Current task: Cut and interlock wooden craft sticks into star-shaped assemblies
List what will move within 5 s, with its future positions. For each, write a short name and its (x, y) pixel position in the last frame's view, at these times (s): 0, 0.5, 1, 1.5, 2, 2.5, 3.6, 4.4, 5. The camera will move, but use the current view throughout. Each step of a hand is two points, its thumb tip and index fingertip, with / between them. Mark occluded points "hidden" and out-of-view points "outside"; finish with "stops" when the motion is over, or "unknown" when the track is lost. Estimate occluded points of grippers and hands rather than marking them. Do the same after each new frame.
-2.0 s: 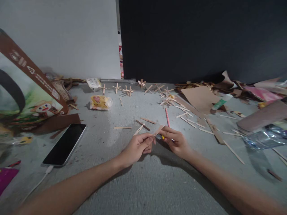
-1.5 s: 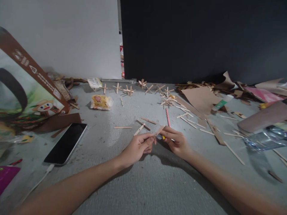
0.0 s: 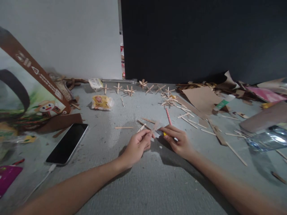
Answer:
left hand: (153, 131)/(153, 139) (150, 131)/(150, 131) (151, 130)/(151, 126) (153, 131)/(150, 135) (155, 133)/(154, 139) (156, 134)/(155, 138) (156, 134)/(154, 138) (156, 134)/(156, 140) (157, 133)/(157, 140)

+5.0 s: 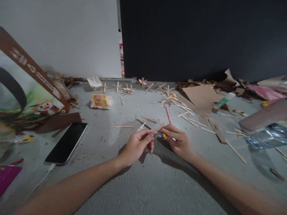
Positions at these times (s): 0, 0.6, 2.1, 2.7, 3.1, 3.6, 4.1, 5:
left hand: (156, 132)/(157, 139) (157, 134)/(156, 140) (156, 134)/(156, 141) (156, 134)/(155, 142) (156, 134)/(156, 141) (156, 134)/(155, 142) (156, 135)/(155, 142) (158, 138)/(158, 146)

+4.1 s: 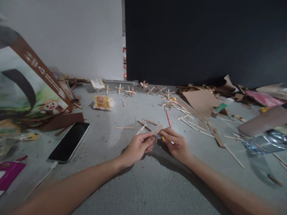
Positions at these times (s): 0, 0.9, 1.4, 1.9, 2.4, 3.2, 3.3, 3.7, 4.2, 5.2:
yellow utility knife: (165, 139) (164, 138) (168, 135) (164, 138) (165, 139) (179, 131) stops
wooden craft stick: (157, 132) (159, 134) (152, 128) (154, 129) (156, 130) (132, 112) (132, 113) (135, 114) (143, 123) (140, 121)
wooden craft stick: (141, 130) (141, 130) (141, 130) (141, 130) (141, 130) (141, 130) (141, 130) (144, 129) (156, 109) (152, 122)
wooden craft stick: (144, 126) (144, 126) (144, 126) (144, 126) (144, 126) (144, 126) (144, 126) (145, 122) (147, 120) (152, 114)
left hand: (157, 137)/(155, 144) (158, 140)/(158, 147) (152, 133)/(153, 139) (155, 134)/(155, 133) (155, 135)/(158, 131) (133, 113)/(131, 119) (135, 114)/(132, 120) (136, 116)/(134, 121) (143, 126)/(145, 124) (139, 123)/(138, 122)
right hand: (163, 136)/(154, 135) (161, 137)/(154, 136) (164, 133)/(157, 130) (162, 137)/(154, 132) (161, 137)/(153, 133) (162, 129)/(158, 127) (156, 131)/(154, 129) (149, 124)/(149, 126) (160, 114)/(159, 115) (157, 118)/(157, 118)

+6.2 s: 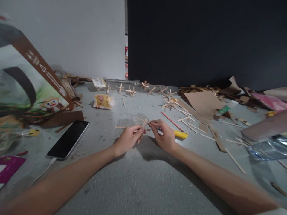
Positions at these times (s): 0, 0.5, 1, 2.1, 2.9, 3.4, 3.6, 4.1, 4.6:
wooden craft stick: (143, 126) (143, 127) (142, 130) (144, 127) (144, 129) (140, 120) (139, 120) (140, 121) (140, 124)
wooden craft stick: (143, 120) (145, 121) (144, 123) hidden hidden (151, 128) (149, 129) (147, 129) (145, 126)
left hand: (147, 127)/(144, 136) (148, 128)/(143, 136) (146, 130)/(142, 140) (148, 128)/(143, 137) (148, 129)/(144, 138) (141, 122)/(140, 118) (141, 122)/(141, 119) (141, 122)/(139, 123) (141, 124)/(140, 123)
right hand: (151, 126)/(150, 127) (150, 128)/(149, 129) (150, 131)/(152, 134) (151, 124)/(153, 129) (147, 126)/(148, 129) (156, 119)/(156, 124) (154, 121)/(155, 126) (145, 128)/(150, 131) (144, 129)/(146, 132)

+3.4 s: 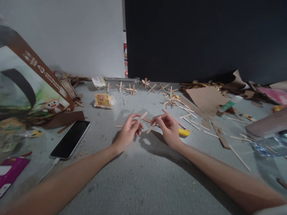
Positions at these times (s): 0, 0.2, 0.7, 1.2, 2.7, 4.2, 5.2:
wooden craft stick: (141, 118) (140, 118) (141, 119) (141, 123) (146, 124) (145, 131) (144, 122)
wooden craft stick: (152, 127) (150, 128) (148, 128) (146, 124) hidden (155, 127) (148, 118)
left hand: (142, 120)/(141, 117) (142, 120)/(142, 117) (141, 120)/(140, 122) (142, 122)/(141, 121) (145, 125)/(146, 127) (147, 129)/(148, 132) (145, 123)/(144, 126)
right hand: (157, 118)/(157, 122) (155, 119)/(156, 124) (146, 126)/(151, 130) (145, 127)/(147, 131) (154, 117)/(155, 123) (153, 121)/(154, 127) (151, 121)/(150, 121)

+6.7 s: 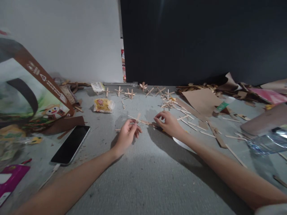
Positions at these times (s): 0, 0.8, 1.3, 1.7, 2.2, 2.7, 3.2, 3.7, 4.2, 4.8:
wooden craft stick: (137, 121) (138, 122) (141, 124) (141, 125) (141, 125) (140, 126) (142, 126) (142, 130) (140, 125) (140, 126)
wooden craft stick: (137, 120) (137, 121) (139, 123) (140, 125) (139, 124) (140, 125) (140, 123) (141, 126) stops
wooden craft stick: (151, 124) (152, 118) (149, 117) (149, 118) (149, 119) (149, 120) (152, 120) (149, 122) (152, 119) (151, 123)
left hand: (139, 121)/(137, 124) (140, 123)/(138, 125) (143, 127)/(142, 128) (142, 127)/(142, 127) (143, 128)/(142, 128) (144, 127)/(142, 128) (145, 128)/(138, 120) (145, 130)/(142, 126) (141, 129)/(138, 126) (142, 128)/(138, 126)
right hand: (154, 118)/(154, 121) (153, 117)/(154, 123) (153, 121)/(151, 121) (151, 123)/(151, 125) (152, 123)/(151, 125) (152, 123)/(153, 126) (154, 122)/(154, 124) (153, 124)/(153, 127) (152, 123)/(155, 129) (151, 127)/(155, 133)

